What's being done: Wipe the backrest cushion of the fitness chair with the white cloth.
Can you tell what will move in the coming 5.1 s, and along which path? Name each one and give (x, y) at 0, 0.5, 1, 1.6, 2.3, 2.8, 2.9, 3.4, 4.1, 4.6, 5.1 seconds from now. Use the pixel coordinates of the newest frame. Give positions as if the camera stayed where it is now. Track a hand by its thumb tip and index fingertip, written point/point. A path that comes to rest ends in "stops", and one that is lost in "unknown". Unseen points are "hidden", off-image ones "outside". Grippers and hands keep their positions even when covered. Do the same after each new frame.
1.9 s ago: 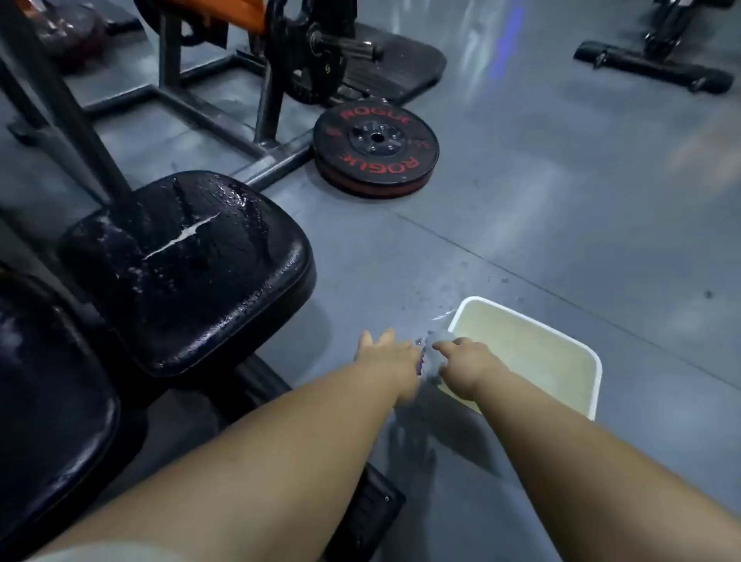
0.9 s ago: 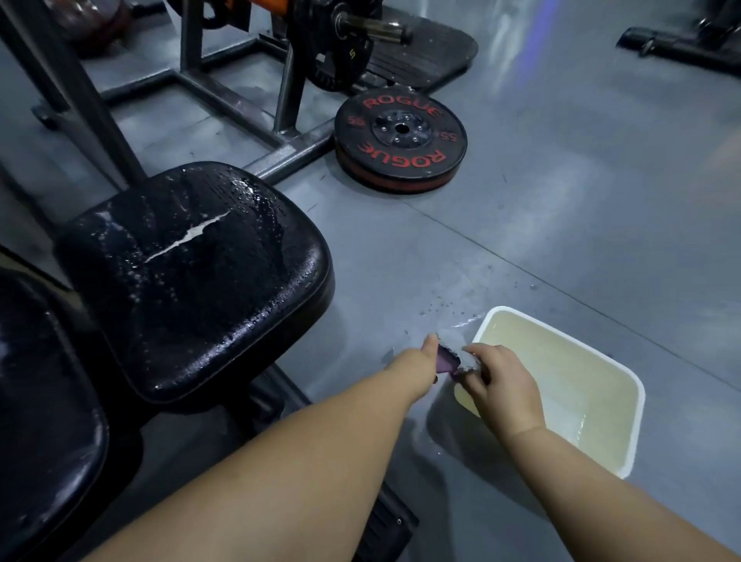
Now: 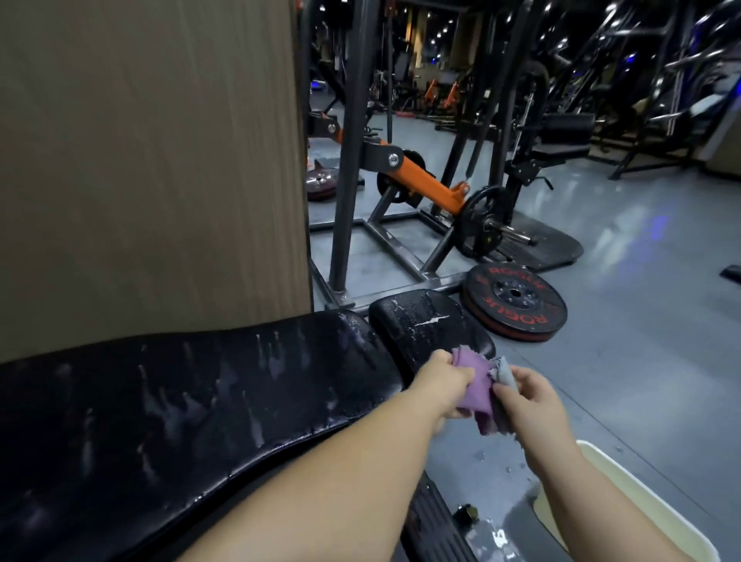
white cloth: (504, 385) (459, 397) (459, 341) (430, 351) (435, 357) (467, 334) (454, 341) (468, 330) (460, 326) (436, 325) (420, 329)
purple cloth: (474, 386) (380, 364) (344, 374) (316, 371) stops
left hand: (467, 376)/(465, 366) (365, 357)/(369, 338) (310, 356)/(312, 331) (415, 376)/(415, 346) stops
right hand: (495, 389)/(492, 378) (466, 380)/(463, 382) (461, 348)/(459, 345) (416, 361)/(413, 365) (435, 369)/(426, 366) (467, 340)/(462, 343) (449, 352)/(446, 346) (465, 333)/(466, 329) (458, 329)/(458, 323) (435, 332)/(429, 318) (419, 343)/(412, 328)

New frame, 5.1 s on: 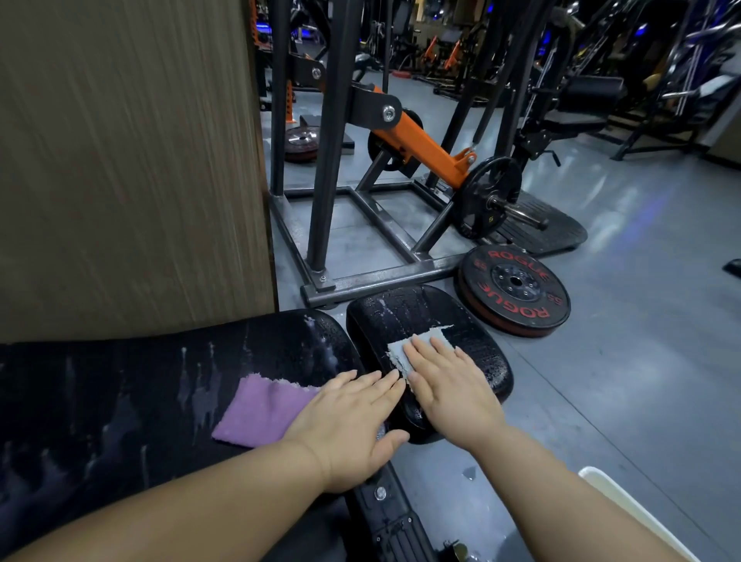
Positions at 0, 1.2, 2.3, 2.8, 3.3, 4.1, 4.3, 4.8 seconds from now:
white cloth: (416, 349) (432, 343) (447, 312) (408, 312) (378, 312) (377, 297) (417, 289) (357, 303)
left hand: (406, 431)/(409, 368) (408, 429)/(407, 370) (411, 428)/(408, 368) (417, 437)/(407, 369) (422, 420)/(402, 357) (417, 414)/(402, 347) stops
right hand: (414, 374)/(404, 343) (425, 362)/(423, 338) (449, 321)/(446, 303) (408, 324)/(401, 302) (379, 328)/(369, 305) (376, 310)/(368, 289) (415, 298)/(413, 281) (351, 309)/(341, 295)

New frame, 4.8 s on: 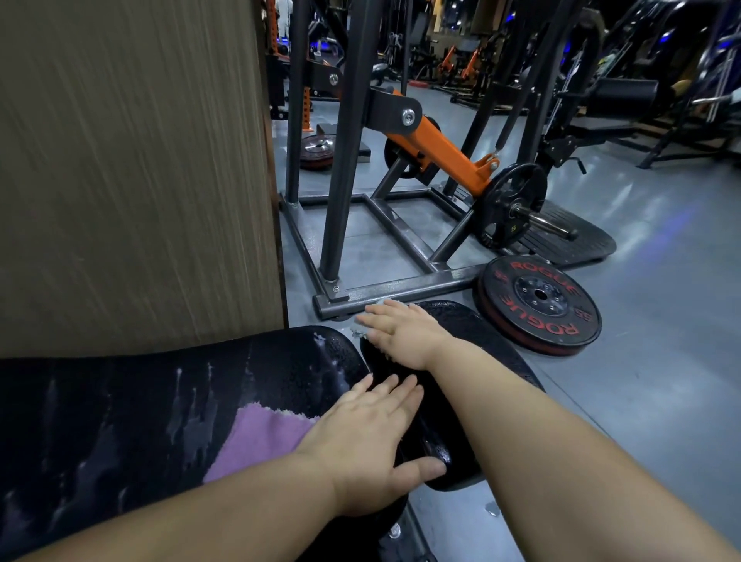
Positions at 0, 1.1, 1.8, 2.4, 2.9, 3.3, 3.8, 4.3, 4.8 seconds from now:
white cloth: (373, 321) (432, 308) (473, 370) (459, 417) (504, 390) (504, 383) (481, 397) (469, 413) (474, 406)
left hand: (441, 459)/(425, 375) (441, 462)/(427, 379) (442, 461)/(430, 376) (445, 462)/(430, 376) (445, 461)/(431, 375) (443, 458)/(429, 375) (431, 446)/(429, 376) stops
right hand: (366, 327)/(355, 311) (409, 306)/(408, 290) (456, 400)/(446, 362) (446, 461)/(437, 424) (483, 414)/(477, 382) (495, 400)/(483, 369) (478, 431)/(462, 400) (468, 452)/(449, 416) (469, 437)/(452, 408)

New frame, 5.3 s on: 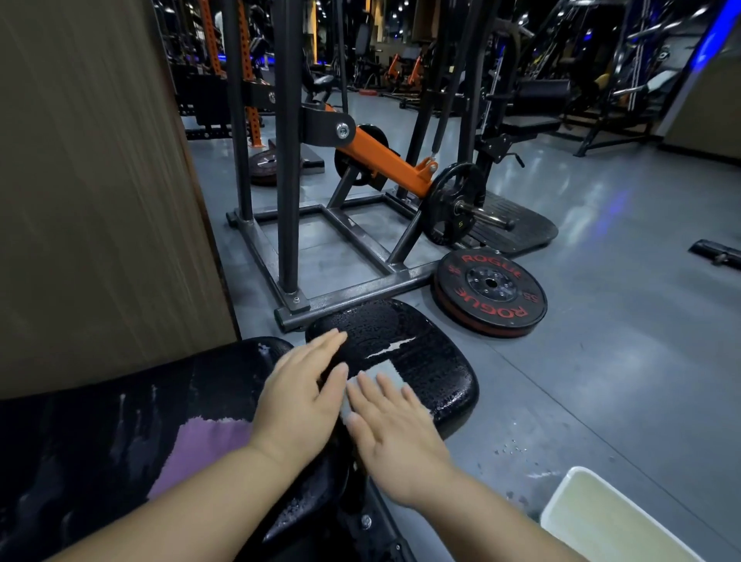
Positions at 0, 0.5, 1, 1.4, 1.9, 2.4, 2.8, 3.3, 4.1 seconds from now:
white cloth: (377, 385) (369, 389) (338, 318) (371, 385) (366, 331) (385, 358) (394, 342) (388, 312) (419, 317)
left hand: (343, 363)/(344, 328) (404, 413)/(385, 368) (360, 326)/(342, 301) (410, 426)/(392, 371) (394, 347)/(384, 323) (421, 399)/(411, 354) (423, 371)/(418, 341) (421, 333)/(407, 309) (448, 333)/(443, 317)
right hand: (345, 406)/(346, 371) (420, 363)/(408, 343) (423, 362)/(407, 342) (429, 361)/(418, 338) (435, 369)/(418, 338) (435, 362)/(429, 334) (443, 358)/(431, 334) (442, 358)/(436, 331) (507, 368)/(485, 355)

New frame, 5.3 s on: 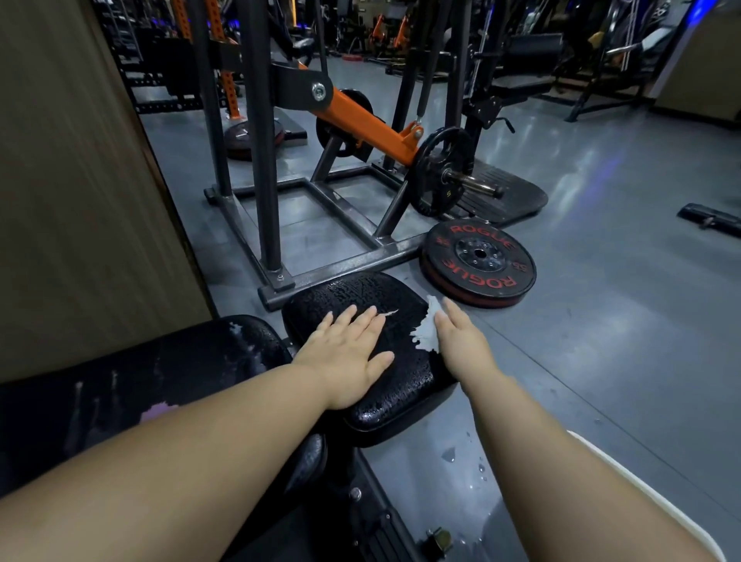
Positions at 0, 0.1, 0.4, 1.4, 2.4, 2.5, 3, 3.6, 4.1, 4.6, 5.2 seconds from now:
white cloth: (427, 328) (433, 340) (416, 400) (433, 373) (446, 354) (448, 365) (408, 305) (428, 324) (409, 304) (398, 298) (421, 319)
right hand: (439, 311)/(432, 306) (444, 325)/(448, 310) (417, 395)/(453, 384) (432, 365)/(433, 391) (441, 344)/(436, 350) (440, 359)/(438, 354) (405, 291)/(413, 300) (421, 309)/(431, 324) (405, 290)/(410, 298) (395, 283)/(404, 295) (416, 304)/(428, 322)

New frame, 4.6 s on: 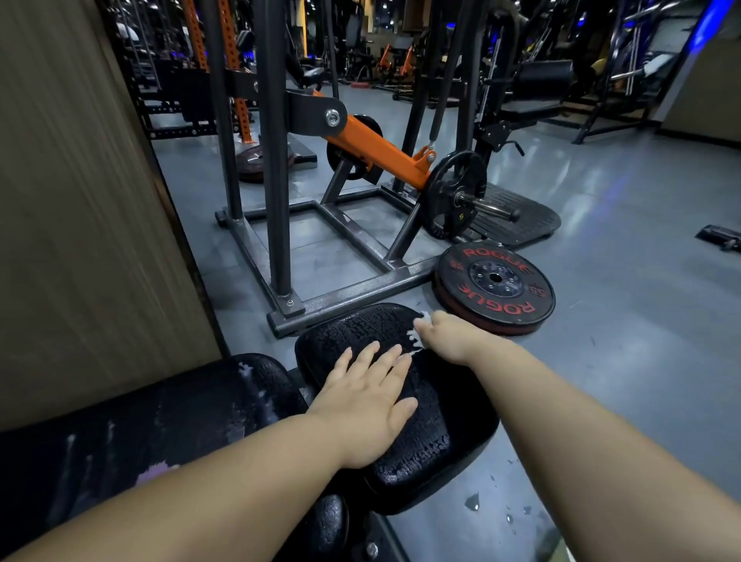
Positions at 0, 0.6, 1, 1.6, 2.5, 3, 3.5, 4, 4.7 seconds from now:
white cloth: (419, 333) (446, 358) (415, 329) (436, 331) (397, 310) (337, 328) (349, 317) (304, 322) (321, 354)
left hand: (411, 395)/(406, 349) (411, 395)/(407, 349) (410, 396)/(407, 348) (427, 337)/(434, 308) (389, 297)/(383, 304) (328, 320)/(320, 325) (336, 308)/(328, 323) (341, 314)/(319, 325) (368, 336)/(301, 344)
right hand: (417, 317)/(425, 330) (441, 342)/(453, 361) (415, 324)/(422, 312) (440, 342)/(454, 329) (450, 341)/(445, 339) (447, 340)/(440, 330) (452, 339)/(443, 328) (451, 338)/(446, 337) (449, 340)/(447, 345)

